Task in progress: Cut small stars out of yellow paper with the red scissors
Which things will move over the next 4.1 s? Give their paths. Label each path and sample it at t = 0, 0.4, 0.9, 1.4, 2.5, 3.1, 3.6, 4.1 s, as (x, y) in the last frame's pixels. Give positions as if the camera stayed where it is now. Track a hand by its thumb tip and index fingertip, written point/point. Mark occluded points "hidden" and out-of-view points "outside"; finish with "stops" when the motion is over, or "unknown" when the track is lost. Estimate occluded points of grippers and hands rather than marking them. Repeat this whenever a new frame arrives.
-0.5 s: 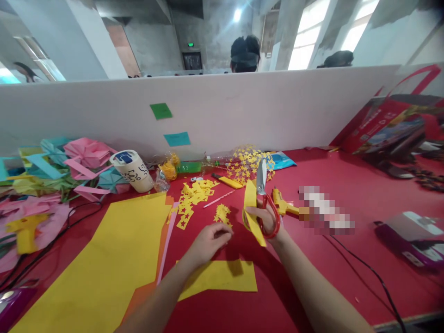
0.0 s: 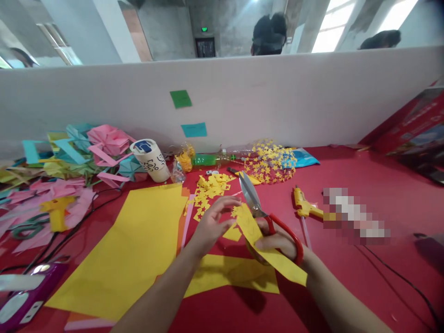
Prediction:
red-handled scissors: (262, 216) (259, 218) (264, 214) (283, 207) (273, 207) (262, 212) (253, 225) (255, 225)
narrow yellow paper strip: (267, 245) (261, 248) (264, 268) (268, 251) (265, 258) (257, 266) (261, 265) (253, 245)
left hand: (235, 220)/(240, 203) (232, 215)/(231, 228) (251, 239)/(248, 253) (205, 209)/(201, 200) (203, 204)/(202, 195) (253, 230)/(247, 232) (241, 232)/(237, 230) (233, 236)/(230, 230)
right hand: (256, 247)/(252, 242) (249, 236)/(252, 237) (252, 229)/(259, 238) (263, 217)/(274, 223) (258, 221)/(266, 230) (249, 229)/(259, 232) (248, 240)/(256, 240) (258, 239)/(260, 239)

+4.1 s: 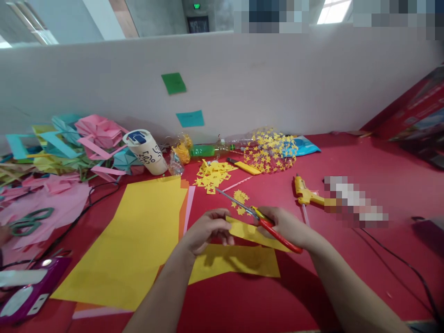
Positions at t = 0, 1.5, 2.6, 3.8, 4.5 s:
red-handled scissors: (255, 215) (245, 232) (245, 235) stops
narrow yellow paper strip: (253, 234) (202, 195) (217, 201) (218, 205) (216, 204)
left hand: (233, 226)/(230, 220) (199, 198)/(196, 196) (204, 205)/(208, 196) (202, 206)/(201, 200) (202, 206)/(200, 200)
right hand: (259, 228)/(261, 228) (242, 239)/(249, 261) (241, 243)/(253, 260) (243, 247)/(260, 261) (242, 247)/(258, 261)

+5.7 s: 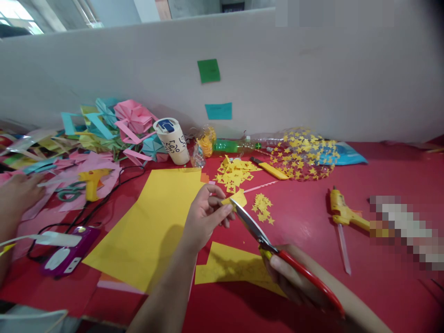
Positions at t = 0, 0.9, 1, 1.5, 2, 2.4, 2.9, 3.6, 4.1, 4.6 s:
red-handled scissors: (269, 247) (261, 238) (267, 227) (281, 218) (282, 220) (273, 224) (292, 217) (280, 218) (274, 219) (286, 214)
narrow yellow paper strip: (237, 199) (222, 204) (230, 212) (258, 240) (255, 241) (253, 232) (257, 237) (283, 274) stops
small yellow paper star: hidden hidden hidden hidden hidden hidden (245, 233) (242, 224) (261, 233) (266, 222)
left hand: (231, 205)/(222, 198) (224, 207)/(217, 193) (235, 217)/(231, 198) (262, 245)/(264, 210) (266, 243)/(266, 216) (263, 235)/(261, 216) (247, 231)/(250, 217) (243, 227)/(245, 208) (265, 243)/(265, 220) (267, 226)/(261, 237)
right hand: (266, 257)/(277, 284) (258, 245)/(265, 270) (256, 241)/(265, 255) (263, 235)/(266, 235) (260, 236)/(259, 231) (256, 246)/(256, 240) (265, 229)/(268, 223) (264, 231)/(273, 233) (265, 235)/(273, 239) (267, 225)/(275, 231)

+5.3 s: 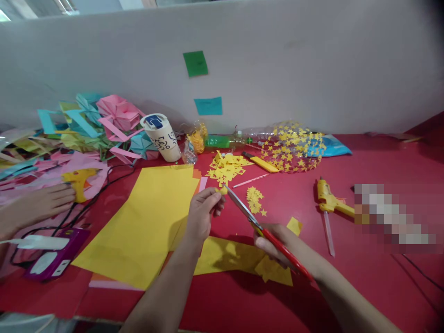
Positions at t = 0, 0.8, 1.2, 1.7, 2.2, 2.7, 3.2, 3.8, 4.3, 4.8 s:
red-handled scissors: (258, 227) (258, 229) (257, 228) (257, 228) (257, 228) (252, 228) (252, 229) (253, 229) (252, 218) (295, 193)
left hand: (221, 193)/(223, 202) (222, 196)/(224, 204) (222, 196)/(224, 204) (223, 196)/(224, 205) (222, 196)/(225, 207) (223, 197)/(226, 210) (223, 196)/(227, 211) (224, 196)/(227, 211) (222, 193)/(225, 207) (252, 210)/(246, 222)
right hand: (251, 243)/(270, 250) (248, 239)/(268, 251) (248, 241)/(269, 250) (248, 239)/(270, 248) (248, 241)/(270, 249) (248, 241)/(260, 255) (248, 240)/(258, 256) (245, 238)/(258, 254) (247, 224)/(255, 244) (286, 197)/(288, 214)

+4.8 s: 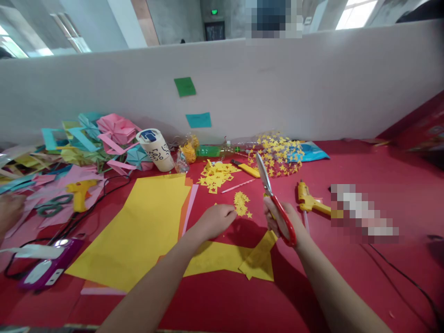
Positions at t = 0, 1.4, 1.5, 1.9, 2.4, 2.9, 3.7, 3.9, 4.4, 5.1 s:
red-handled scissors: (271, 194) (281, 192) (284, 191) (264, 197) (259, 201) (254, 206) (244, 224) stops
narrow yellow paper strip: (259, 253) (265, 230) (257, 250) (239, 246) (228, 230) (213, 220) (198, 216) stops
left hand: (237, 212)/(232, 224) (260, 234)/(265, 226) (263, 234)/(263, 222) (250, 230)/(248, 206) (245, 216)/(243, 224) (227, 200)/(227, 209) (215, 197)/(215, 201) stops
right hand: (262, 198)/(267, 214) (268, 193)/(276, 205) (270, 191)/(276, 204) (252, 208)/(265, 216) (245, 213)/(255, 223) (246, 218)/(255, 229) (239, 238)/(257, 243) (237, 235)/(255, 243) (236, 230)/(250, 246) (237, 228)/(251, 246)

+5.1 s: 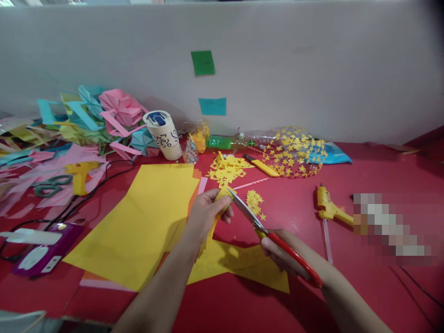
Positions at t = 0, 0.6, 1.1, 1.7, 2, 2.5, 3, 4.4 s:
narrow yellow paper strip: (214, 220) (211, 217) (211, 217) (233, 226) (235, 221) (235, 221) (221, 219) (184, 198)
left hand: (233, 197)/(231, 203) (231, 200)/(228, 206) (229, 197)/(228, 205) (231, 195)/(222, 212) (233, 195)/(229, 211) (234, 195)/(231, 208) (228, 194)/(228, 206) (219, 191)/(222, 202)
right hand: (259, 237)/(270, 256) (259, 239)/(275, 255) (257, 239)/(273, 254) (257, 236)/(264, 254) (253, 237)/(262, 256) (254, 236)/(263, 255) (254, 239)/(268, 254) (247, 242)/(261, 254)

